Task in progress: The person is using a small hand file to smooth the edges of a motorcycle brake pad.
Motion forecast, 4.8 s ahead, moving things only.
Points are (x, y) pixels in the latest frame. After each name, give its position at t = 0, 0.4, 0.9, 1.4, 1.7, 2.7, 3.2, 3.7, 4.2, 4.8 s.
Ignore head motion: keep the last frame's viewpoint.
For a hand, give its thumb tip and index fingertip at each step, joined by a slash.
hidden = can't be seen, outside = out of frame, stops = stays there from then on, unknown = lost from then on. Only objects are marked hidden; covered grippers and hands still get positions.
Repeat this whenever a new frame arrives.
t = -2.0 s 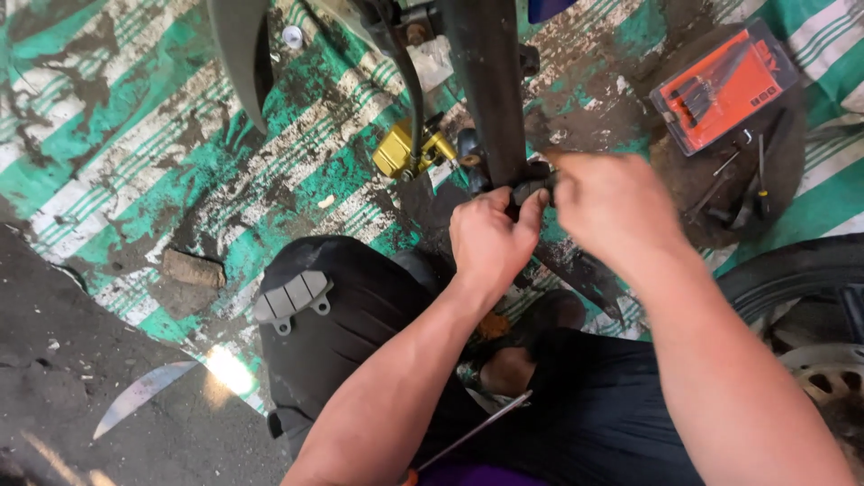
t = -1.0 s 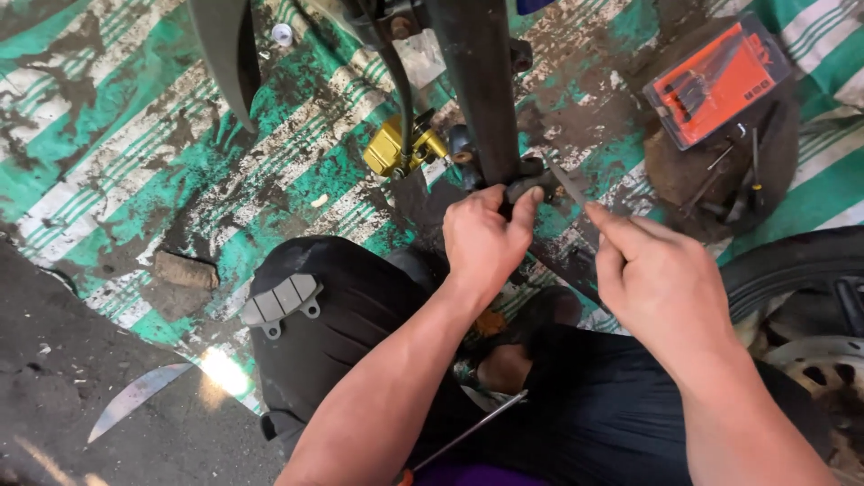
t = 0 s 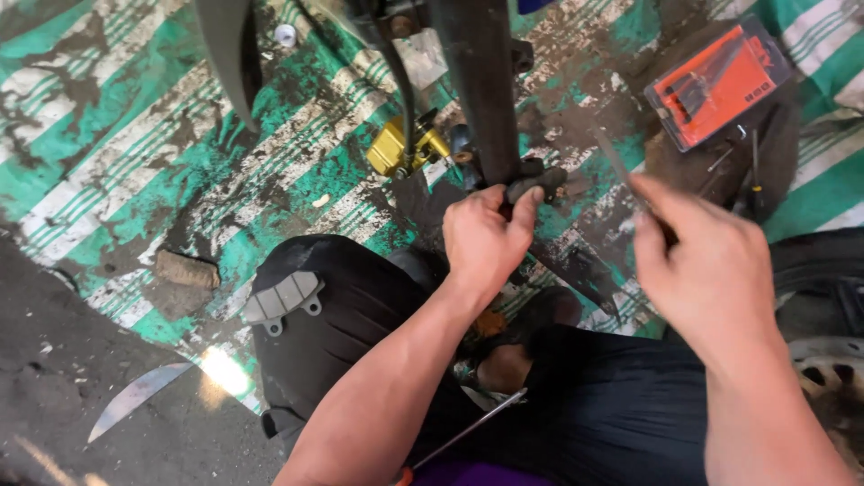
grey brake pad: (536, 184) (537, 185) (530, 186) (530, 186) (529, 184) (530, 184) (529, 184) (531, 183) (531, 182) (507, 184)
small hand file: (625, 175) (597, 208) (564, 185) (580, 199) (540, 158) (580, 200) (583, 195) (572, 174) (574, 158) hidden
right hand: (654, 222)/(643, 181) (628, 264)/(610, 224) (610, 236)/(584, 196) (627, 248)/(597, 210) (576, 195)/(555, 159) (627, 248)/(599, 211) (630, 240)/(605, 208) (613, 217)/(588, 177) (610, 199)/(591, 167) (588, 162)/(591, 155)

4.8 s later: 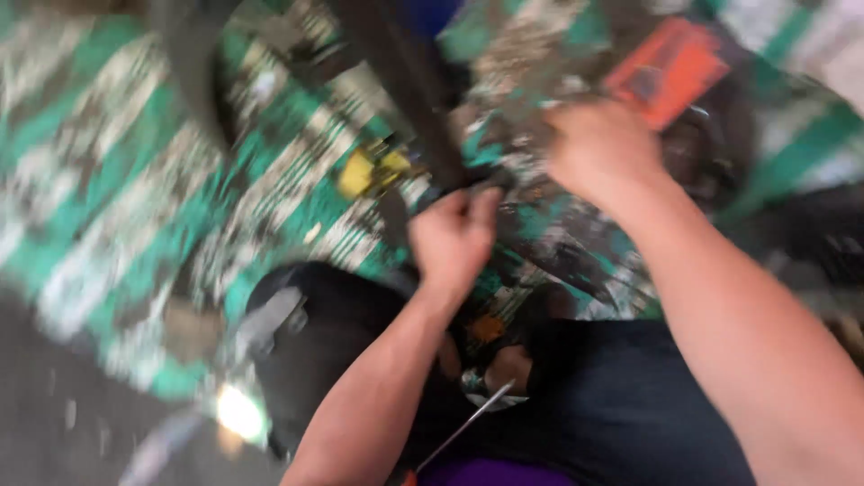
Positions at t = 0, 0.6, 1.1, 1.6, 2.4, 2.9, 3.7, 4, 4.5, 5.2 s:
grey brake pad: (481, 182) (488, 175) (494, 168) (611, 314) (550, 212) (478, 154) (475, 161) stops
small hand file: hidden hidden hidden (694, 124) (656, 152) (547, 161) (478, 136) (535, 164) (494, 137) (506, 155)
left hand: (492, 198)/(479, 216) (568, 222)/(571, 218) (490, 178)/(489, 193) (612, 323)/(596, 314) (548, 221)/(520, 236) (482, 163)/(465, 182) (485, 163)/(474, 192) (490, 169)/(473, 196) (493, 171)/(476, 200) (488, 164)/(474, 189)

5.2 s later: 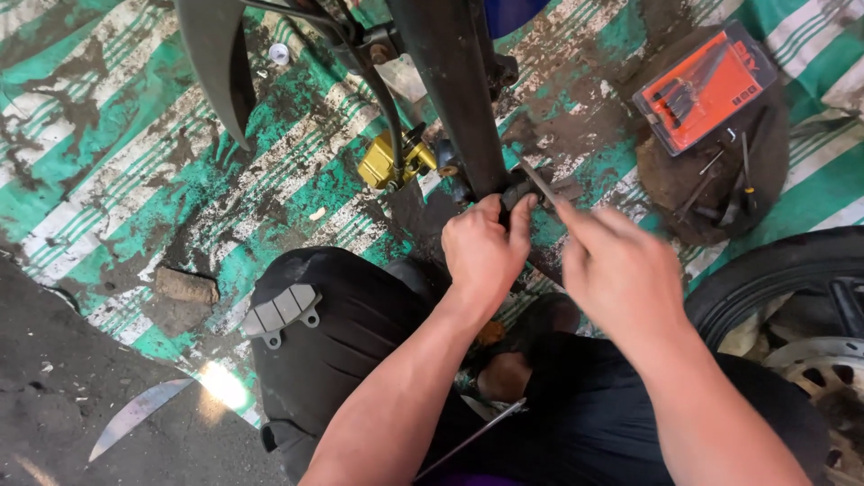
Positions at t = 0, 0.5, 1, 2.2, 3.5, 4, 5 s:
small hand file: (548, 193) (564, 216) (569, 182) (536, 174) (516, 180) (547, 209) (566, 206)
left hand: (526, 197)/(508, 219) (525, 201)/(504, 221) (529, 200)/(506, 222) (540, 211)/(510, 226) (531, 211)/(511, 222) (535, 211)/(515, 222) (539, 210)/(519, 220)
right hand: (577, 231)/(549, 208) (604, 267)/(581, 231) (603, 233)/(587, 198) (560, 212)/(541, 192) (545, 210)/(527, 194) (577, 251)/(556, 229) (593, 247)/(576, 220)

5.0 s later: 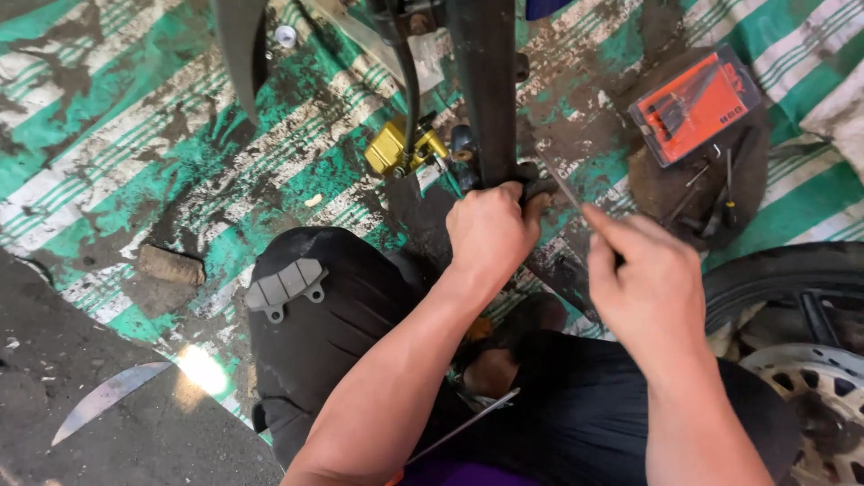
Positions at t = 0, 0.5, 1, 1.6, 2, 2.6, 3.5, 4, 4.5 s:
grey brake pad: (537, 189) (542, 189) (536, 192) (536, 191) (536, 193) (531, 190) (686, 287) (638, 211) (615, 210)
small hand file: (572, 200) (561, 182) (543, 176) (544, 178) (551, 198) (541, 182) (762, 161) (723, 170) (677, 166)
left hand: (541, 204)/(519, 214) (538, 206)/(521, 213) (534, 204)/(521, 214) (534, 207)/(521, 213) (533, 207)/(521, 213) (535, 202)/(516, 212) (674, 304)/(659, 314) (630, 232)/(617, 242) (624, 219)/(599, 238)
right hand: (597, 241)/(581, 214) (578, 216)/(561, 196) (567, 217)/(551, 195) (567, 216)/(548, 193) (575, 242)/(558, 218) (567, 215)/(551, 194) (732, 207)/(713, 208) (733, 232)/(693, 223) (652, 229)/(652, 208)

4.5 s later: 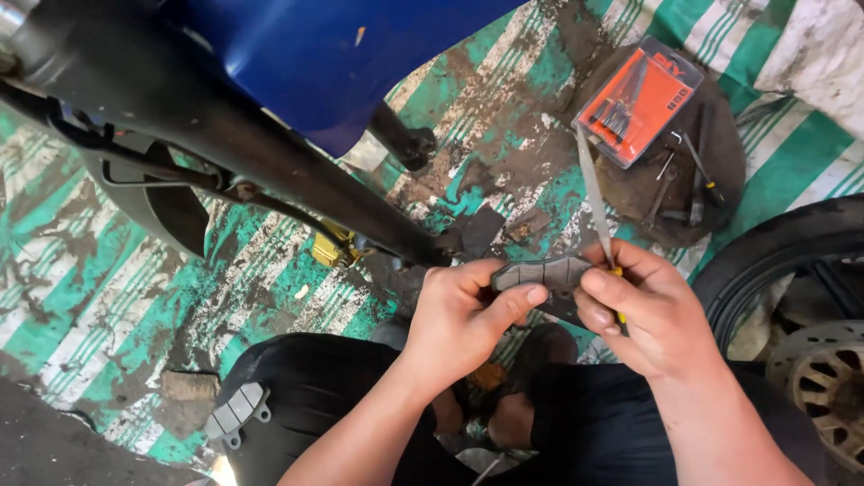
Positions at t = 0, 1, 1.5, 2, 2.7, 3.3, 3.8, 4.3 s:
grey brake pad: (541, 275) (539, 274) (462, 241) stops
small hand file: (598, 213) (590, 212) (509, 255) (490, 268) (492, 266) (491, 263) (490, 256) (493, 250)
left hand: (538, 293)/(522, 314) (531, 292)/(521, 307) (471, 253)/(451, 275) (462, 256)/(450, 273) (468, 253)/(455, 274) stops
right hand: (592, 280)/(588, 258) (591, 277)/(585, 261) (552, 303)/(530, 264) (540, 316)/(513, 282) (541, 308)/(515, 277) (538, 303)/(517, 270) (538, 290)/(513, 259) (539, 287)/(515, 257)

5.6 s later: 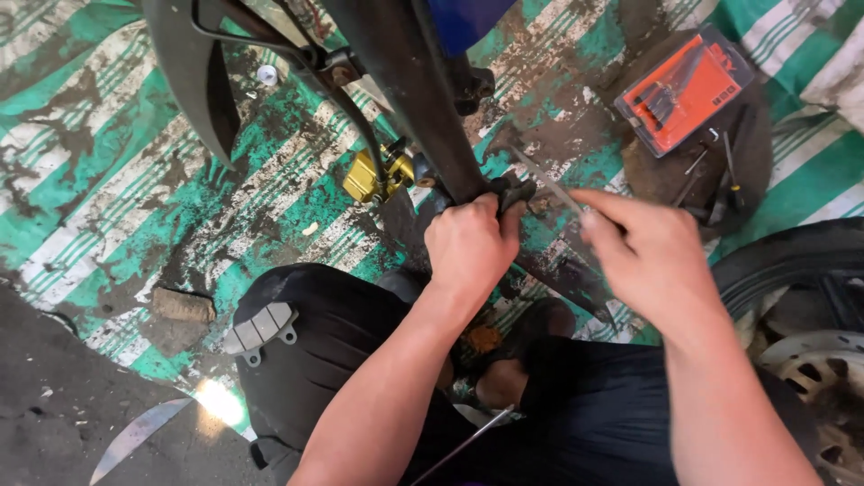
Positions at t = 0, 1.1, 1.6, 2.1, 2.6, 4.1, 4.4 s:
small hand file: (559, 192) (519, 197) (513, 188) (533, 185) (543, 195) (547, 196) (545, 171)
right hand: (592, 226)/(576, 199) (559, 236)/(546, 211) (551, 225)/(529, 210) (567, 223)/(547, 205) (577, 235)/(554, 215) (580, 230)/(559, 213) (572, 212)/(555, 196)

